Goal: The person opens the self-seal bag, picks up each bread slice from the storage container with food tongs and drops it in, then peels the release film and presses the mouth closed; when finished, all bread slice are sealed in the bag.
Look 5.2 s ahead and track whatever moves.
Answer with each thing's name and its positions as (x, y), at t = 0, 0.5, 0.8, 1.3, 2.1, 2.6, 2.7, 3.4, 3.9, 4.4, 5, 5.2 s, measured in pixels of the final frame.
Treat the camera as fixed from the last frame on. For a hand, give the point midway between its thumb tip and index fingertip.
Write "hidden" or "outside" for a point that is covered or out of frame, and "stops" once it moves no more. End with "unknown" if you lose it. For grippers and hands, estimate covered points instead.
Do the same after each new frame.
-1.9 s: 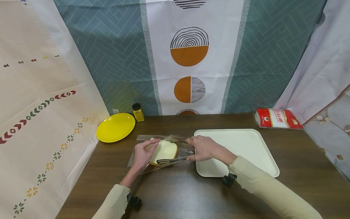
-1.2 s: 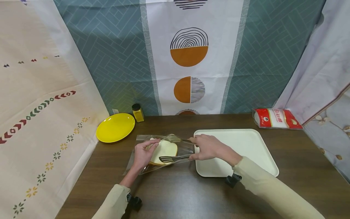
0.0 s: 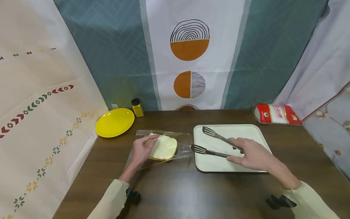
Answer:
metal food tongs: (229, 149) (255, 148) (273, 147) (292, 158) (304, 166) (303, 166) stops
right hand: (226, 151) (257, 150) (274, 153) (293, 160) (309, 170) (307, 171) (306, 171) (302, 169) (302, 169) (302, 171) (239, 168) (206, 175)

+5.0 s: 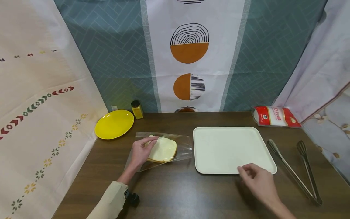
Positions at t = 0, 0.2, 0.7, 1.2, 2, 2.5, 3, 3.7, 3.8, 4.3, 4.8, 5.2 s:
left hand: (155, 140) (155, 140) (157, 140) (157, 140) (158, 141) (163, 129) (181, 134) (179, 138) (179, 137) (170, 125) (153, 120) (142, 128)
right hand: (238, 170) (206, 177) (176, 167) (176, 159) (178, 158) (178, 159) (179, 159) (178, 161) (178, 160) (179, 155) (186, 150) (190, 142)

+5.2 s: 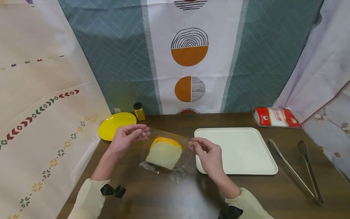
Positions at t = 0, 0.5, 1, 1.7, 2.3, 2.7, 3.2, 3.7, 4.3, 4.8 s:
clear self-seal bag with bread slices: (166, 151) (171, 144) (174, 141) (176, 146) (183, 155) (187, 163) (192, 168) (194, 171) stops
left hand: (144, 129) (137, 128) (139, 125) (144, 129) (150, 138) (154, 149) (162, 156) (164, 160) (167, 155) (167, 154)
right hand: (191, 142) (196, 126) (201, 119) (207, 122) (216, 130) (220, 141) (226, 150) (226, 151) (176, 151) (164, 149)

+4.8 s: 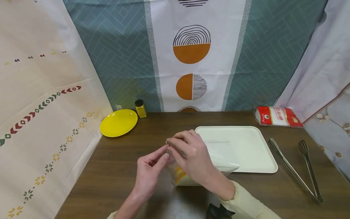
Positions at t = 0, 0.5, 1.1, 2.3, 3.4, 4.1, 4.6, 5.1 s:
clear self-seal bag with bread slices: (196, 168) (196, 169) (196, 169) (196, 169) (195, 165) (195, 164) (194, 162) (192, 161)
thin translucent release film strip: hidden hidden hidden (189, 143) (222, 130) (245, 122) (262, 121) (285, 129)
left hand: (168, 151) (169, 152) (169, 154) (171, 153) (166, 148) (165, 146) (164, 146) (162, 144)
right hand: (165, 146) (166, 147) (167, 147) (179, 137) (241, 110) (271, 105) (298, 107) (325, 118)

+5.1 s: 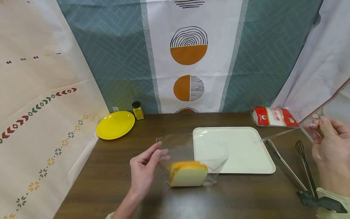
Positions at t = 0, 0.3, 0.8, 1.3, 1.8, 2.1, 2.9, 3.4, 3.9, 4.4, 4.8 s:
thin translucent release film strip: (284, 133) (280, 163) (271, 180) (269, 183) (282, 185) stops
right hand: (321, 119) (311, 141) (293, 169) (283, 172) (280, 167) (282, 160) (221, 140) (222, 138) (221, 139) (222, 144) (222, 144)

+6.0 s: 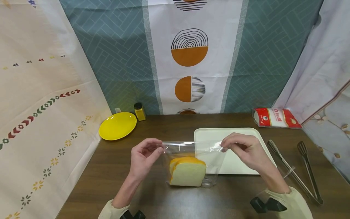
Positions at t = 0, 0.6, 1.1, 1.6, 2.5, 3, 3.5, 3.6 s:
right hand: (223, 147) (224, 146) (222, 143) (195, 145) (173, 153) (191, 153) (203, 154) (204, 154)

